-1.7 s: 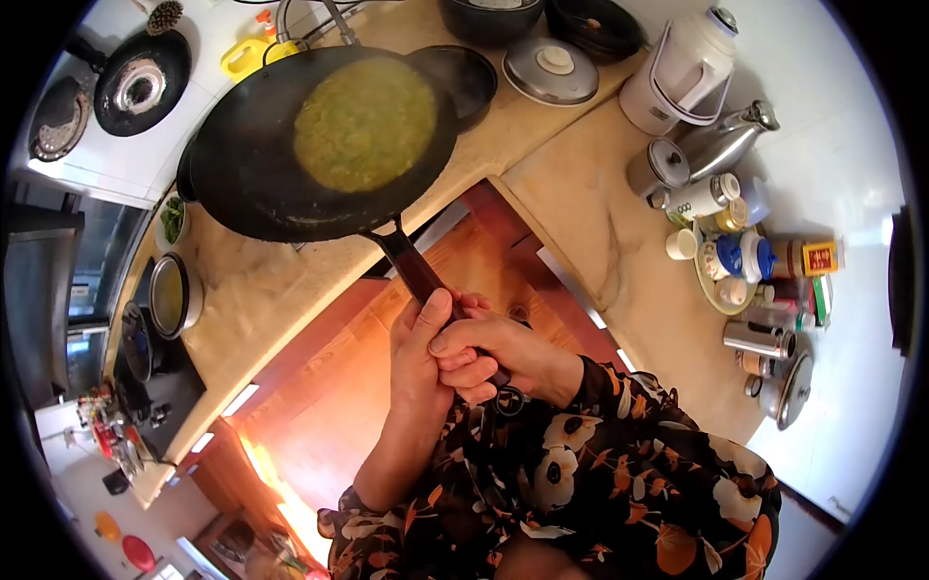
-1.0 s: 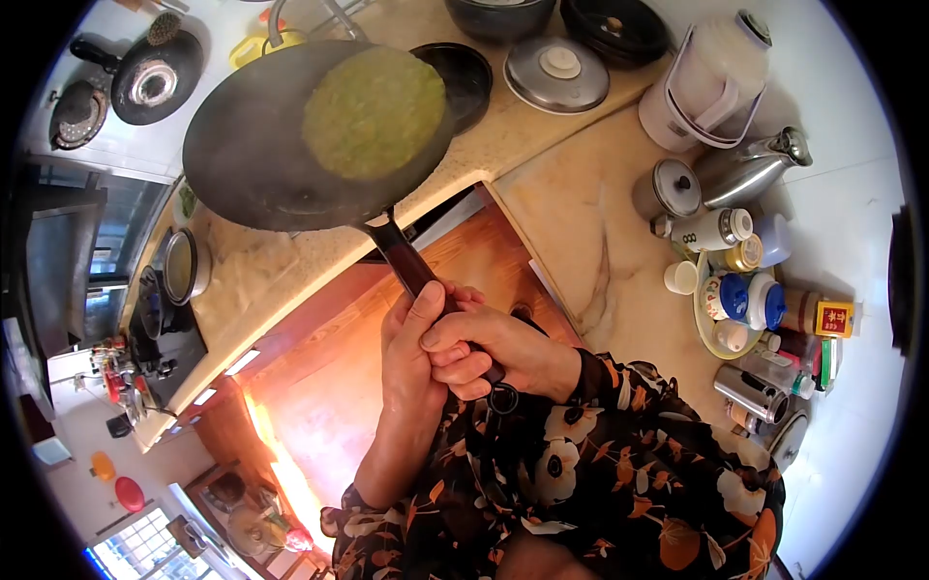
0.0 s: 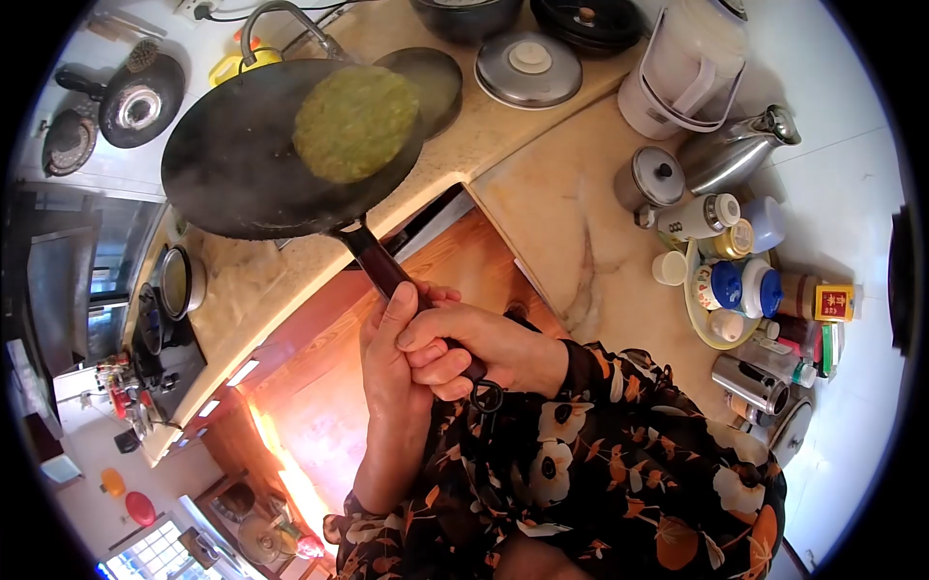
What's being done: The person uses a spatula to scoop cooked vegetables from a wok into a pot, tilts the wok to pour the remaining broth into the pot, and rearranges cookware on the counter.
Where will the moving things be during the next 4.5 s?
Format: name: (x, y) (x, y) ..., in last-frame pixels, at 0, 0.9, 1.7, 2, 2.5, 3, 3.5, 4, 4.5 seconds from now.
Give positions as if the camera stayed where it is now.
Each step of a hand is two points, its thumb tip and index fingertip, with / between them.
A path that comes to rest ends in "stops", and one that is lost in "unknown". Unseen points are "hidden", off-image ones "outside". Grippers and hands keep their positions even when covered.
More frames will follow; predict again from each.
black wok with dark red handle: (293, 149) (291, 136) (294, 127) (299, 124) (300, 145) (305, 136) (312, 102) (330, 81) (321, 74)
left hand: (397, 286)/(426, 296) (402, 275)/(427, 280) (452, 269)/(476, 267) (457, 264)/(485, 259) (461, 271)/(494, 263) (492, 267)/(515, 259) (482, 248)/(506, 244) (473, 238)/(484, 237) (451, 247)/(459, 249)
right hand: (404, 334)/(436, 344) (408, 317)/(444, 322) (463, 303)/(503, 311) (476, 294)/(514, 301) (477, 293)/(521, 296) (516, 310)/(559, 304) (506, 287)/(548, 287) (490, 273)/(526, 277) (463, 273)/(493, 283)

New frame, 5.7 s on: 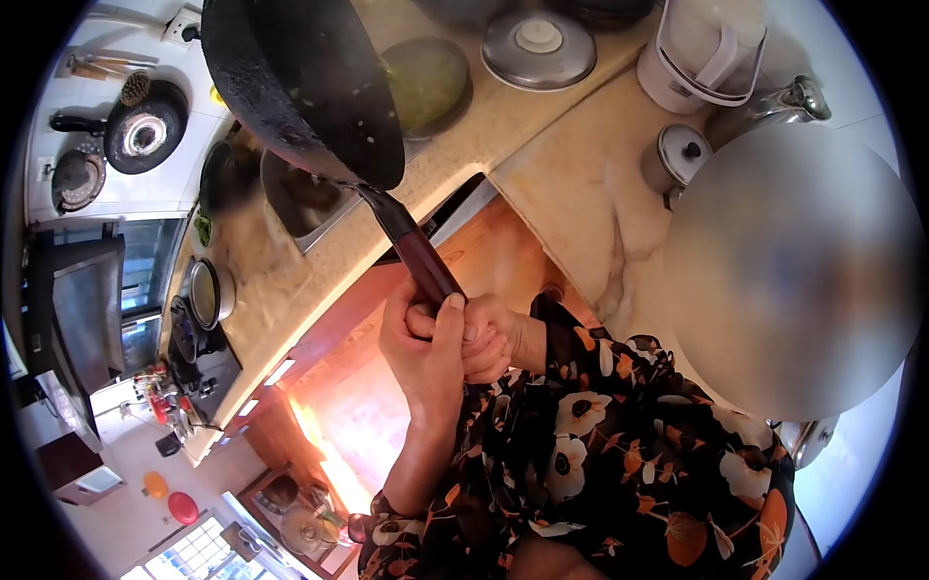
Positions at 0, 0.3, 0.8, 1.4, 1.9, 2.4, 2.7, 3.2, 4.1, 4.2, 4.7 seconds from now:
black wok with dark red handle: (305, 87) (275, 106) (192, 264) (166, 397) (152, 367) (155, 376) (158, 382) (156, 372) (150, 397) stops
metal spatula with wooden handle: (203, 425) (203, 425) (203, 425) (203, 425) (203, 425) (203, 425) (203, 425) (200, 428) (167, 452) (164, 455) (139, 419)
left hand: (451, 298)/(433, 284) (428, 311)/(420, 292) (336, 406)/(351, 363) (223, 438)/(222, 420) (226, 427)/(228, 405) (264, 457)/(269, 444) (222, 447)/(226, 444) (213, 422)/(220, 431) (179, 463)/(176, 455) (168, 464)/(166, 456) (173, 449)/(178, 441)
right hand: (463, 327)/(461, 326) (437, 349)/(439, 344) (351, 436)/(356, 429) (229, 451)/(234, 452) (186, 398)/(186, 399) (183, 408)/(183, 407) (190, 414)/(191, 411) (182, 402)/(198, 403) (175, 428)/(165, 418) (171, 443)/(155, 434) (145, 423)/(143, 420)

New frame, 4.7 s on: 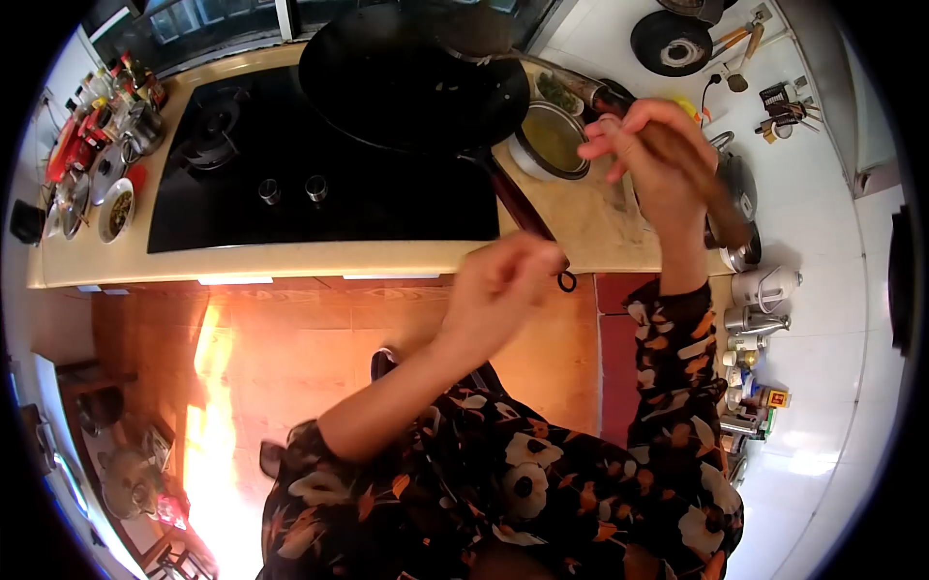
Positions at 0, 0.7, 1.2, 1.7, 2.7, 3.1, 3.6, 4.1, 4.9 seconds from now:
black wok with dark red handle: (414, 78) (436, 87) (437, 82) (423, 83) stops
metal spatula with wooden handle: (588, 93) (582, 32) (549, 40) (512, 23) (505, 69) (487, 63) (534, 58) (645, 214) (567, 60)
left hand: (557, 257)/(566, 253) (531, 232)/(513, 229) (485, 222)/(498, 231) (355, 260)/(291, 239) stops
right hand: (605, 129)/(610, 123) outside outside outside (556, 48)/(543, 49) (523, 66)/(518, 64) (600, 87)/(594, 79) (658, 266)/(659, 260) (609, 16)/(597, 26)

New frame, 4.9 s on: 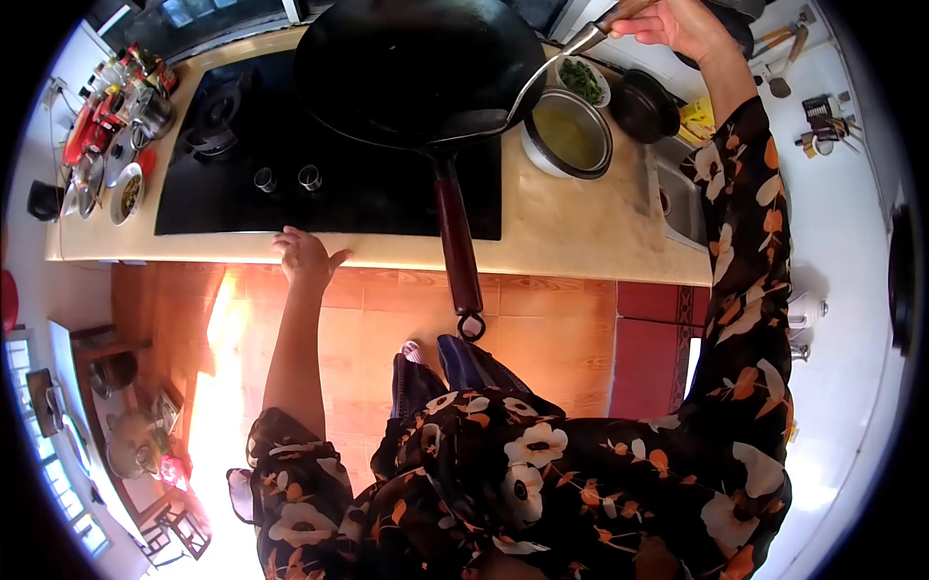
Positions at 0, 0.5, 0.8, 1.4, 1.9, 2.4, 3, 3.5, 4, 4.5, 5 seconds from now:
metal spatula with wooden handle: (578, 43) (562, 34) (481, 41) (713, 109) (684, 220) (526, 115) (725, 161) (637, 183) (708, 175) (526, 120) (490, 131)
left hand: (348, 253)/(287, 230) (346, 257)/(284, 230) (345, 255)/(283, 228) (347, 255)/(288, 226) (348, 251)/(289, 226) (347, 252)/(287, 228) (599, 297)/(599, 282) (589, 322)/(591, 317) (475, 350)/(481, 342) (505, 320)/(511, 311) (500, 336)/(503, 333)
right hand: outside/(611, 4) outside (537, 32)/(523, 31) (763, 196)/(755, 179) (704, 271)/(702, 260) (585, 133)/(572, 124) (756, 221)/(756, 213) (673, 234)/(670, 227) (744, 219)/(741, 210) (583, 202)/(576, 191) (674, 128)/(679, 131)

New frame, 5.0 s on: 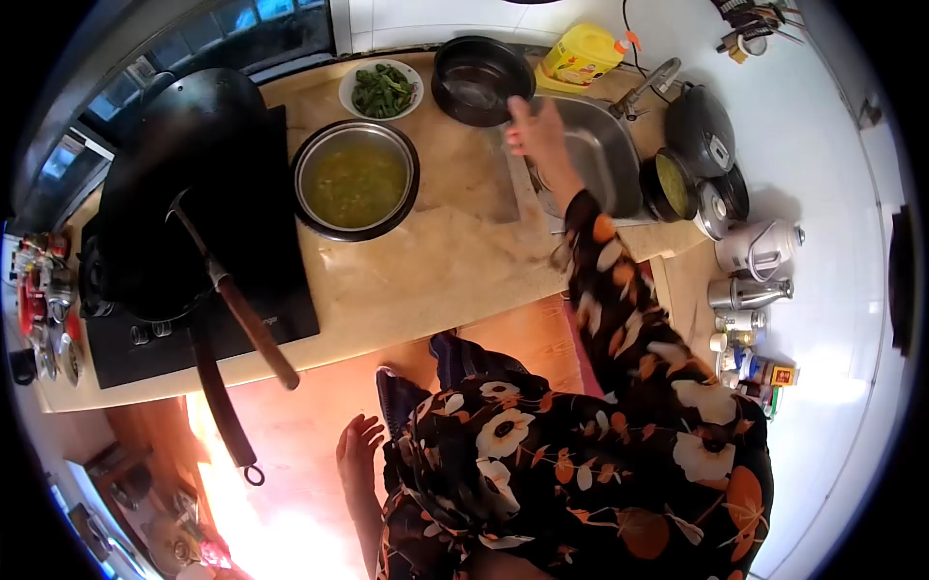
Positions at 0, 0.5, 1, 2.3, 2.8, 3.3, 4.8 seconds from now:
metal spatula with wooden handle: (216, 270) (216, 270) (216, 270) (192, 307) (204, 289) (206, 285) (216, 266)
empty black pot: (483, 81) (489, 78) (392, 21) (196, 92) (242, 74) (243, 63) (413, 60)
left hand: (352, 425)/(364, 414) (388, 428)/(395, 420) (269, 367)/(309, 324) (207, 386)/(239, 344) (223, 364)/(255, 322) (226, 359)/(255, 317) (227, 354)/(269, 312)
right hand: (496, 105)/(515, 100) (524, 93)/(525, 101) (478, 4)/(489, 4) (223, 44)/(236, 37) (301, 26)/(322, 20) (301, 4)/outside (489, 44)/(494, 46)

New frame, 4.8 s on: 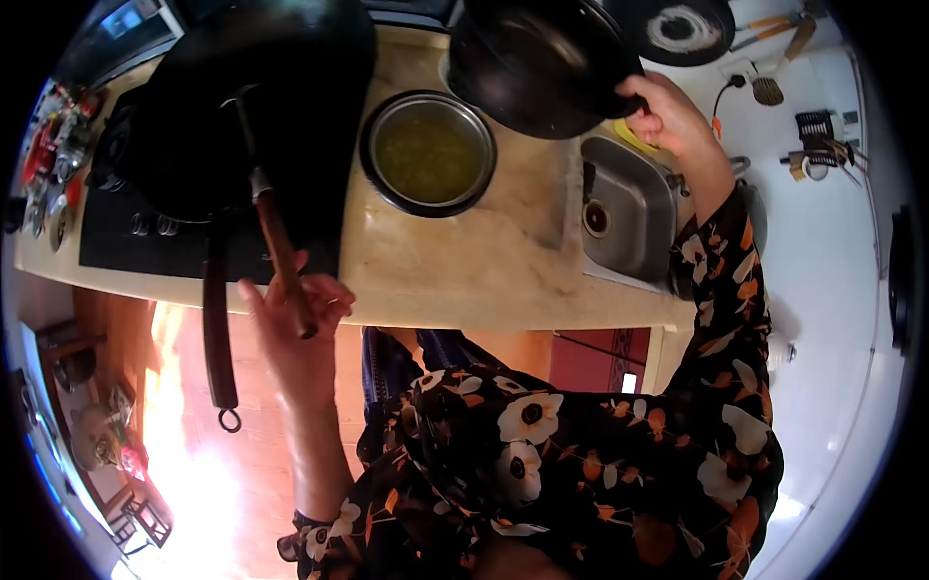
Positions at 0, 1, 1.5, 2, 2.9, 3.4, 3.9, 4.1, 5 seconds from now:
metal spatula with wooden handle: (260, 183) (286, 148) outside (270, 97) (285, 42) (317, 48) (291, 52) (346, 5) (232, 101)
empty black pot: (543, 64) (554, 108) stops
left hand: (242, 285)/(305, 254) (327, 233)/(380, 231) (263, 361)/(288, 344) (203, 347)/(222, 331) (178, 353)/(194, 351) (178, 351)/(195, 348) (183, 349)/(202, 330) stops
right hand: (619, 82)/(622, 86) (503, 169)/(489, 112) outside (296, 71)/(289, 75) (292, 11)/(287, 16) outside (342, 12)/(320, 16) outside (257, 57)/(250, 68)

